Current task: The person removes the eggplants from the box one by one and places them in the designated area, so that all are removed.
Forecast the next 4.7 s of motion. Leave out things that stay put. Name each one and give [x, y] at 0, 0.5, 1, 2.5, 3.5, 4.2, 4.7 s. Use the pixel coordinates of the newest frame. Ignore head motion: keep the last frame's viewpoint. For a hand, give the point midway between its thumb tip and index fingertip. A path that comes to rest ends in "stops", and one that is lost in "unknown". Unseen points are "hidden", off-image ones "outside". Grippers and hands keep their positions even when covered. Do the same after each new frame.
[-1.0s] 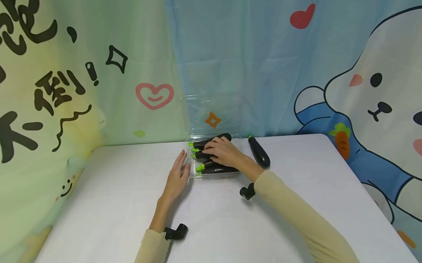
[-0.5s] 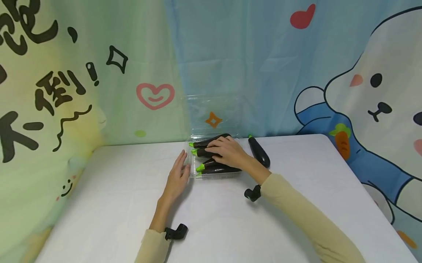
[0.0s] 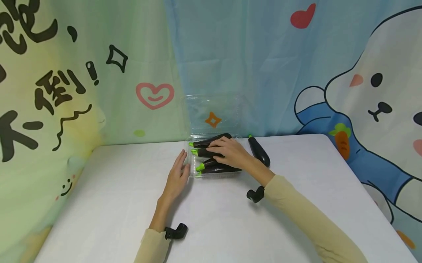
dark purple eggplant with green stem: [214, 152] [217, 151] [219, 149] [248, 142] [275, 145] [272, 147] [272, 147]
right hand: [216, 153] [221, 152] [225, 150] [252, 142] [278, 143] stops

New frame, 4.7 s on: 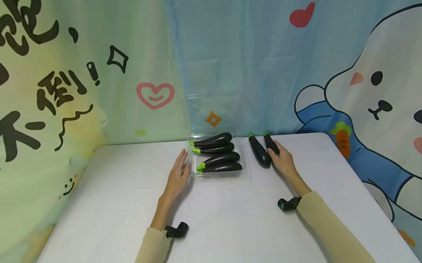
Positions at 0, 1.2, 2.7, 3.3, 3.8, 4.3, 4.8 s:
dark purple eggplant with green stem: [213, 140] [213, 140] [213, 140] [211, 142] [212, 143] [213, 142] [224, 145]
right hand: [276, 144] [258, 139] [219, 143] [212, 142] [214, 143] [218, 142] [230, 146]

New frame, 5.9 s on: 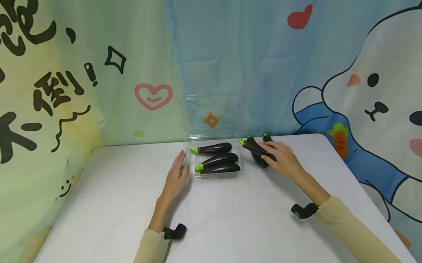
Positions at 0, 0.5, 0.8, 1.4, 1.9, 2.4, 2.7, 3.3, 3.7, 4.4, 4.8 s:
dark purple eggplant with green stem: [258, 149] [267, 148] [273, 147] [279, 147] [287, 146] [291, 146] [293, 148] [293, 148] [292, 148] [291, 147] [289, 145]
right hand: [265, 150] [274, 148] [278, 148] [283, 147] [290, 147] [294, 147] [296, 147] [296, 148] [296, 148] [294, 147] [292, 144]

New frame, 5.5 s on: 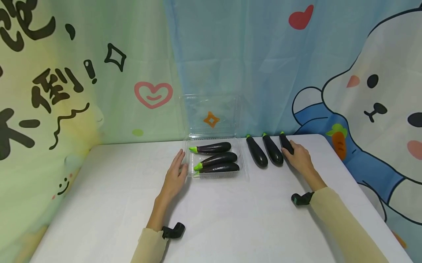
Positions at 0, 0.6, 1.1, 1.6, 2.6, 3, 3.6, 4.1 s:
right hand: [290, 144] [292, 143] [290, 135] [263, 142] [235, 153] [226, 153] [217, 151] unknown

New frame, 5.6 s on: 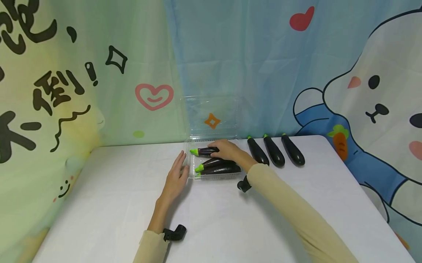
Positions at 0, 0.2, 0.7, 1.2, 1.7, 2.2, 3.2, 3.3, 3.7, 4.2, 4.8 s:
dark purple eggplant with green stem: [213, 151] [212, 151] [212, 150] [216, 145] [226, 152] [244, 162] [262, 170] [264, 170] [271, 174] [275, 188] [274, 193]
right hand: [214, 150] [214, 149] [214, 148] [220, 143] [234, 152] [250, 163] [268, 167] [269, 168] [277, 172] [273, 176] [271, 181]

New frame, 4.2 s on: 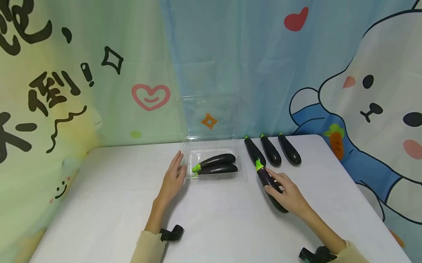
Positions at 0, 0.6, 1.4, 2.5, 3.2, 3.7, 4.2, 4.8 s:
dark purple eggplant with green stem: [271, 187] [270, 192] [265, 194] [269, 194] stops
right hand: [269, 175] [267, 180] [263, 182] [269, 179] [271, 169] [265, 172] [250, 169] [231, 165]

